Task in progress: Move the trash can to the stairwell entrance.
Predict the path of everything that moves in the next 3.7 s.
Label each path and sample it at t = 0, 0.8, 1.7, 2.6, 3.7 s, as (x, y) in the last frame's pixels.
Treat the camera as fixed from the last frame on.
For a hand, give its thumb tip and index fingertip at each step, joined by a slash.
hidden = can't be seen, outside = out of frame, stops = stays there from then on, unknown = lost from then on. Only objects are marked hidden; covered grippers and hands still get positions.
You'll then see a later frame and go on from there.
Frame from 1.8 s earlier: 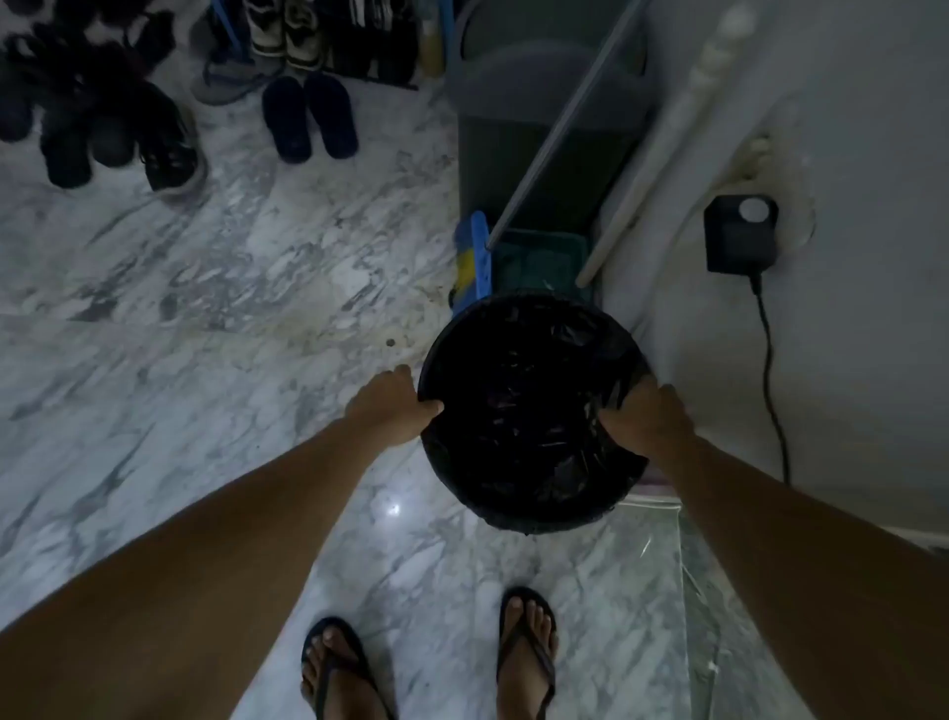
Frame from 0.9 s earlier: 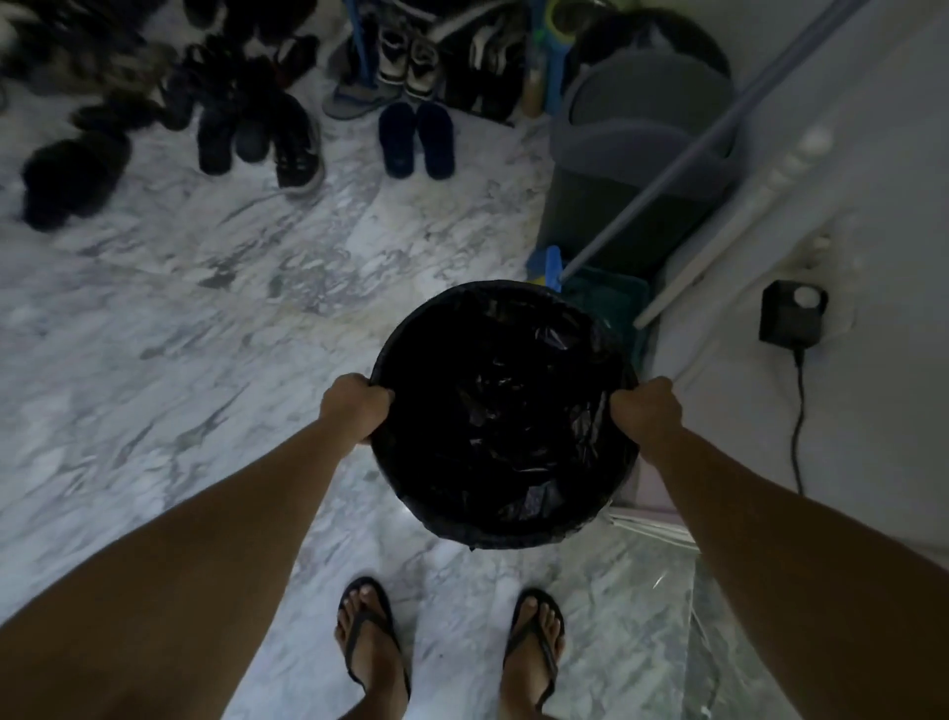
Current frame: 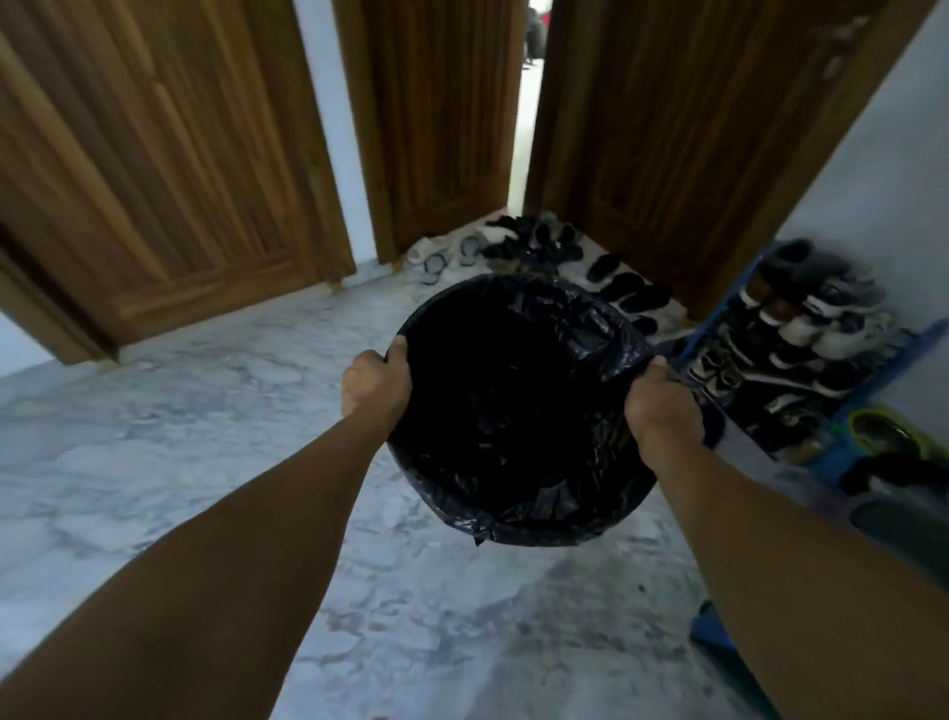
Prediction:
pink trash can with black liner: (522, 410) (134, 379) outside outside outside
left hand: (395, 330)/(383, 366) outside outside outside outside
right hand: (664, 356)/(658, 400) (135, 237)/(167, 257) outside outside outside

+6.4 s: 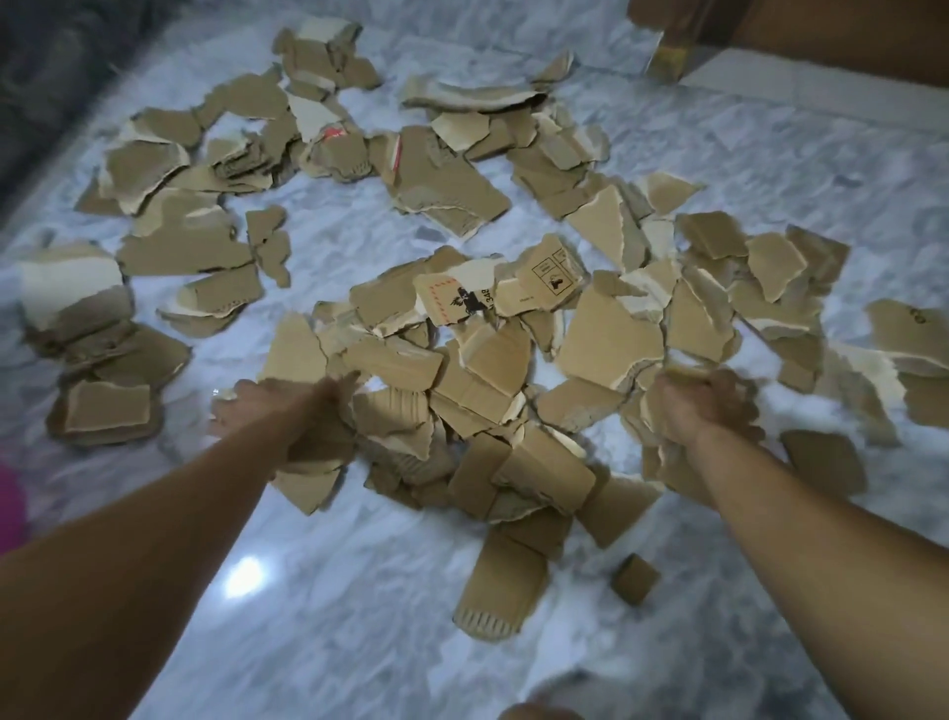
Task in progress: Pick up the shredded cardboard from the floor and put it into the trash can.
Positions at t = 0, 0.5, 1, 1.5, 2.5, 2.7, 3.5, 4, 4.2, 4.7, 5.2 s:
large bunch of torn cardboard pieces: (482, 379) (481, 384) (470, 351) (394, 332) outside outside outside stops
bunch of brown cardboard scraps: hidden hidden hidden (485, 514) (485, 514) (485, 514) (485, 514) (485, 514) (485, 514) (498, 519) (487, 460)
left hand: (356, 367)/(272, 401) (392, 387)/(348, 407) (429, 398)/(399, 398) (299, 397)/(278, 386) unknown
right hand: (659, 371)/(724, 381) (566, 390)/(624, 401) (511, 341)/(565, 364) (475, 329)/(499, 329) outside unknown

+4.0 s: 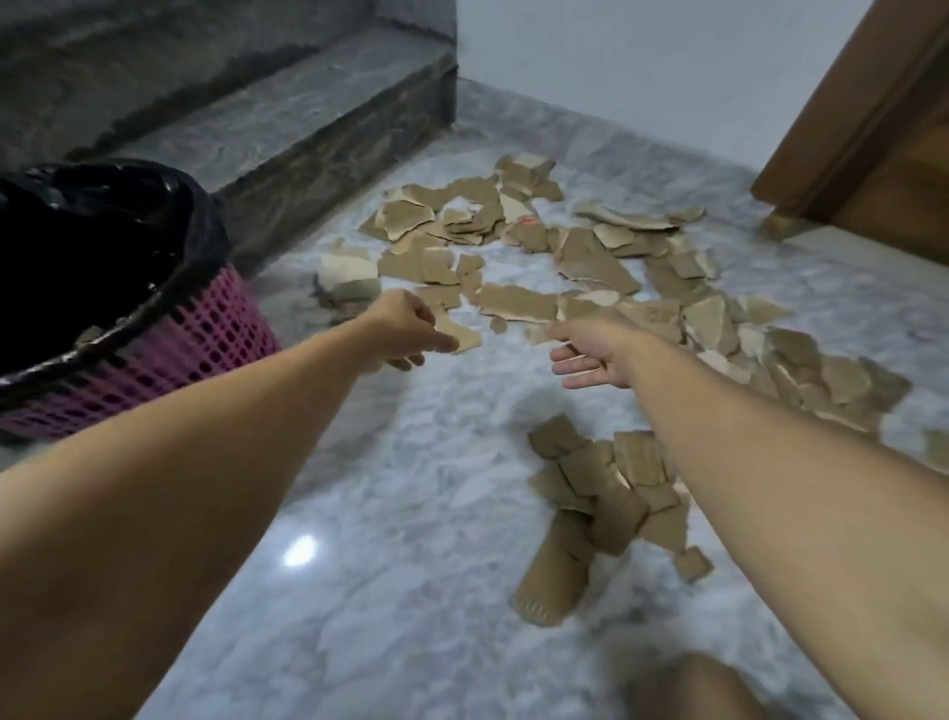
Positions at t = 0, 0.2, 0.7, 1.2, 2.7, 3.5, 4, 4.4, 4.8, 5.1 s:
bunch of brown cardboard scraps: (601, 497) (601, 497) (594, 497) (592, 456) (707, 481) (736, 513) (717, 502) (683, 479) (616, 388) (458, 302)
left hand: (455, 344)/(434, 334) (536, 463)/(501, 409) (567, 585)/(590, 461) (597, 494)/(581, 414) (662, 464)/(633, 417) (683, 497)/(658, 445) (684, 499)/(665, 468) (678, 481)/(664, 452) (607, 396)/(587, 365) (433, 310)/(407, 277)
right hand: (542, 328)/(548, 340) (640, 417)/(651, 423) (688, 511)/(714, 529) (635, 418)/(695, 427) (783, 455)/(775, 457) (797, 520)/(886, 496) (775, 508)/(839, 486) (750, 483)/(765, 463) (674, 392)/(681, 369) (497, 292)/(528, 270)

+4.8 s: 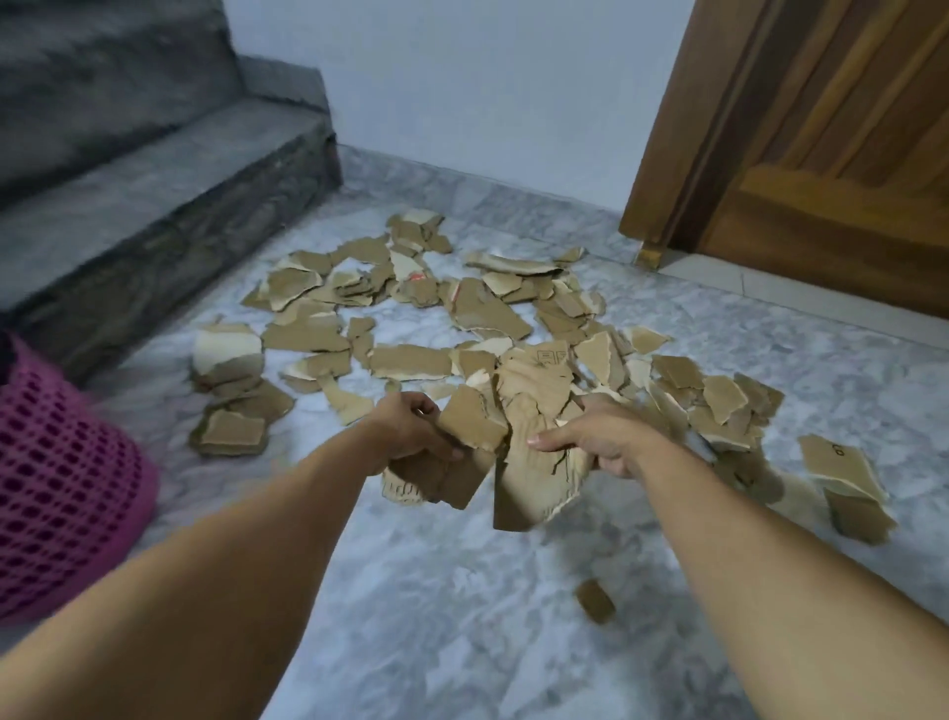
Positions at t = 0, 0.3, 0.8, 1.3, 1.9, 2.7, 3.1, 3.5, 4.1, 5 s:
bunch of brown cardboard scraps: (497, 438) (305, 376) outside outside stops
small square cardboard scrap: (595, 601) (595, 601) (595, 601) (595, 601) (595, 601) (597, 567) (491, 462) hidden hidden hidden
small ragged cardboard scrap: hidden hidden hidden hidden hidden (714, 590) (618, 487) (474, 396) (354, 311) hidden
bunch of brown and cream cardboard pieces: hidden hidden hidden hidden (275, 346) (275, 346) (275, 346) (275, 346) (275, 346) (289, 325)
left hand: (464, 459)/(444, 426) (229, 405)/(209, 367) outside outside (435, 468)/(416, 434) (577, 588)/(592, 589) (485, 478)/(496, 476) (315, 381)/(326, 373) (253, 382)/(246, 377) (239, 344)/(186, 356)
right hand: (521, 448)/(546, 414) (283, 380)/(359, 338) outside outside (542, 428)/(548, 433) (712, 574)/(727, 555) (611, 485)/(626, 497) (467, 390)/(476, 380) (362, 314)/(357, 305) (327, 273)/(363, 262)

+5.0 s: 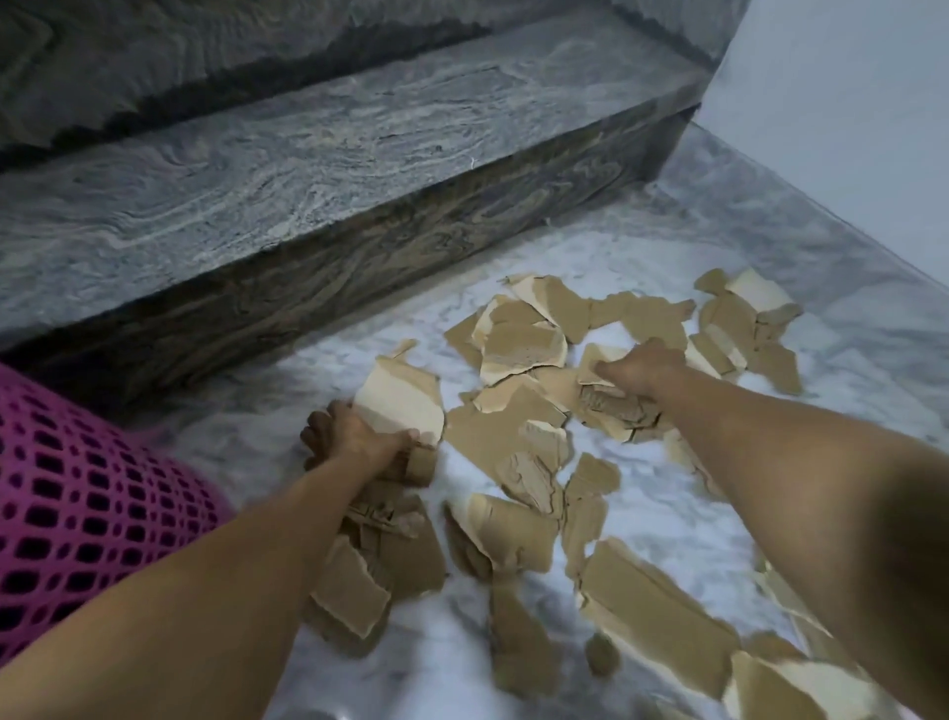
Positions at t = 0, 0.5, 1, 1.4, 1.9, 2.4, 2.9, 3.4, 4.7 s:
bunch of brown and cream cardboard pieces: (497, 416) (492, 421) (483, 432) (486, 456) (474, 525) (468, 532) (472, 522) (433, 371) outside
left hand: (420, 432)/(353, 407) (437, 447)/(367, 411) (433, 438)/(376, 409) (407, 446)/(378, 439) (361, 544)/(270, 522) (419, 562)/(345, 534) (433, 576)/(378, 535) (308, 448)/(244, 385) outside
right hand: (587, 363)/(645, 356) (526, 405)/(562, 353) (509, 438)/(540, 372) (511, 460)/(558, 407) (512, 505)/(574, 455) (478, 546)/(538, 497) (495, 525)/(534, 511) (506, 384)/(541, 356) (128, 366)/(234, 323)

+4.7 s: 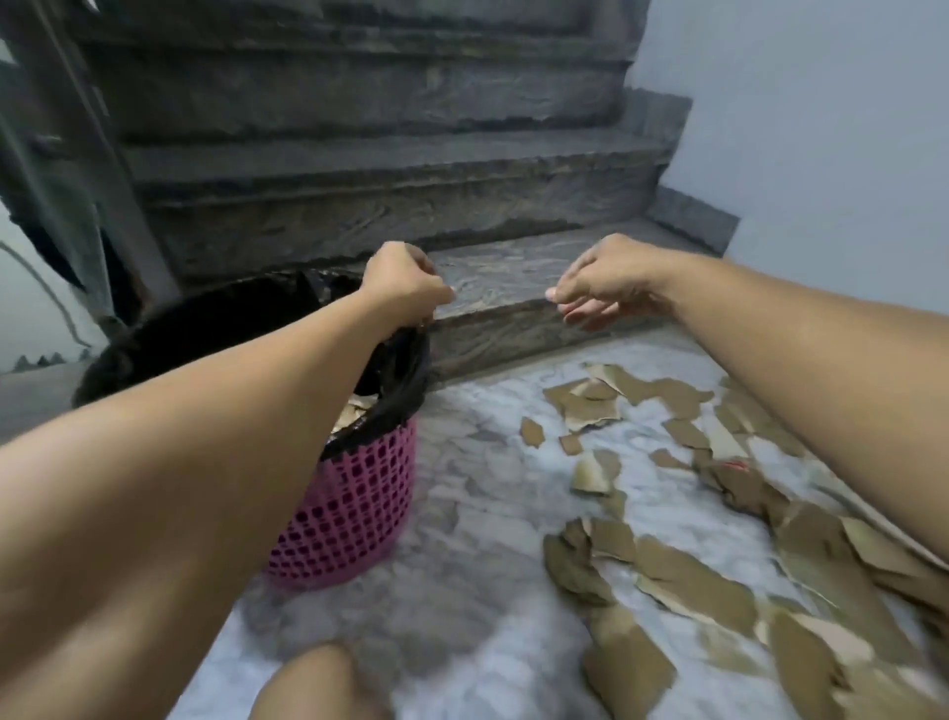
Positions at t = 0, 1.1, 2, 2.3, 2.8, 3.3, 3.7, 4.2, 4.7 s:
bunch of flat torn cardboard pieces: (645, 586) (647, 568) (641, 526) (631, 451) (613, 437) (604, 440) (610, 450) (613, 469) (628, 425)
left hand: (455, 296)/(444, 296) (623, 616)/(614, 548) (609, 543)/(603, 507) (581, 480)/(581, 446) (591, 474)/(540, 402) (581, 469)/(574, 397) (610, 439)/(547, 431) (603, 452)/(572, 431) (607, 416)/(587, 394)
right hand: (548, 300)/(558, 302) (710, 593)/(733, 557) (690, 555)/(703, 530) (690, 448)/(701, 431) (658, 390)/(691, 380) (637, 446)/(624, 395) (657, 407)/(704, 406) (632, 457)/(648, 425) (647, 416)/(647, 399)

